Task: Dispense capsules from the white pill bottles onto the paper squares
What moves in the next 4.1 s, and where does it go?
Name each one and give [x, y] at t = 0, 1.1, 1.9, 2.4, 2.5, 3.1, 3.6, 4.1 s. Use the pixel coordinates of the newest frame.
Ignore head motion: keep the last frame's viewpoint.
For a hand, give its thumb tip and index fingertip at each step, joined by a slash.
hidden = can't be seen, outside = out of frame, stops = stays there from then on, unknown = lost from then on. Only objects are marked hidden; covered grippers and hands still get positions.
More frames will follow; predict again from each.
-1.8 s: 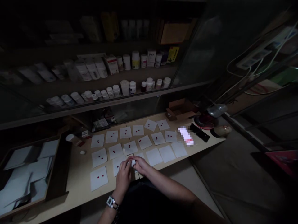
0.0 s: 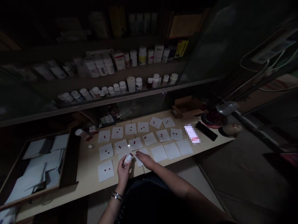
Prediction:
small white pill bottle: [128, 160] [111, 164] [123, 158] [137, 156] [141, 156] [151, 156] [144, 155] [142, 154]
left hand: [130, 160]/[127, 157] [114, 163]/[109, 160] [126, 158]/[122, 154] [139, 158]/[136, 153] [143, 158]/[141, 153] [149, 159]/[152, 152] [147, 157]/[145, 152] [144, 156]/[142, 150]
right hand: [141, 159]/[135, 156] [126, 162]/[126, 161] [155, 149]/[154, 150] [157, 150]/[155, 149] [155, 148]/[153, 148] [153, 148]/[149, 150] [158, 151]/[156, 149] [160, 157]/[152, 150]

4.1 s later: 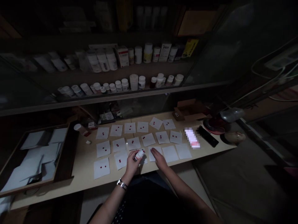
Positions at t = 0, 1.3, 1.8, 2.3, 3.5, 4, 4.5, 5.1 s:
right hand: [157, 159]/[150, 151] [145, 144]/[142, 147] [143, 144]/[141, 146] [143, 144]/[141, 147] [145, 145]/[143, 147] [147, 145]/[147, 144] [161, 149]/[160, 146] [166, 151]/[162, 146]

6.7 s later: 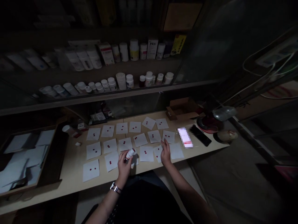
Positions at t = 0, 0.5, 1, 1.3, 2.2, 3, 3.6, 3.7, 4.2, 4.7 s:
small white pill bottle: [130, 154] [134, 153] [135, 152] [140, 153] [147, 155] [152, 154] [141, 154] [134, 154] [90, 161] [72, 170]
left hand: [132, 156]/[130, 152] [136, 155]/[134, 150] [137, 154]/[135, 149] [140, 155]/[140, 150] [147, 157]/[148, 151] [151, 156]/[152, 152] [140, 157]/[140, 151] [133, 157]/[133, 151] [92, 162]/[90, 158] [73, 171]/[73, 167]
right hand: [164, 150]/[161, 141] [172, 149]/[168, 141] [172, 146]/[169, 140] [157, 156]/[156, 155] [158, 154]/[156, 155] [167, 162]/[165, 156] [156, 154]/[151, 150] [149, 152]/[144, 148] [103, 147]/[98, 144] [78, 145]/[77, 145]

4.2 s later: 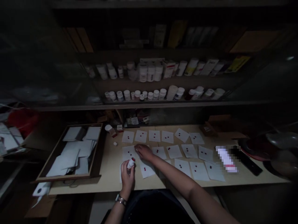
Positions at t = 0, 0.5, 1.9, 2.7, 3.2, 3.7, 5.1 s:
small white pill bottle: [131, 164] [113, 168] [129, 169] [123, 168] [117, 162] [111, 130] [117, 139]
small white bottle cap: [115, 144] [113, 142] [131, 167] [124, 165] [118, 159] [113, 129] hidden
left hand: [133, 166]/[130, 161] [115, 170]/[113, 166] [130, 171]/[131, 165] [124, 171]/[125, 164] [117, 166]/[117, 158] [114, 148]/[112, 144] unknown
right hand: [139, 152]/[134, 148] [115, 145]/[113, 144] [129, 167]/[134, 161] [125, 170]/[124, 163] [118, 162]/[119, 158] [112, 132]/[112, 129] [118, 139]/[119, 137]

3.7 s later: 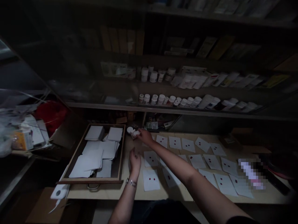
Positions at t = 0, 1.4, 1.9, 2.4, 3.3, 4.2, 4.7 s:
small white pill bottle: [136, 133] [140, 143] [139, 143] [139, 141] [138, 146] hidden hidden
small red and white medicine box: [134, 136] hidden [136, 144] [137, 141] [136, 147] stops
right hand: [137, 136]/[137, 132] [142, 143]/[142, 142] [142, 142]/[143, 142] [140, 142]/[141, 140] [140, 147]/[139, 143] stops

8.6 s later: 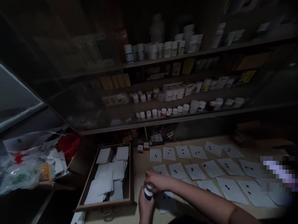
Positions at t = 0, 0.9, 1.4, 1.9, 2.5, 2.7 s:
dark pill bottle with white neck: hidden [147, 195] [152, 191] [150, 188] [156, 180] [157, 181]
wide round white lid: [149, 187] [142, 160] stops
right hand: [151, 191]/[145, 185] [147, 168]/[143, 166] [158, 184]/[155, 184] [157, 193]/[153, 195] [159, 169]/[158, 173] [160, 170]/[158, 174]

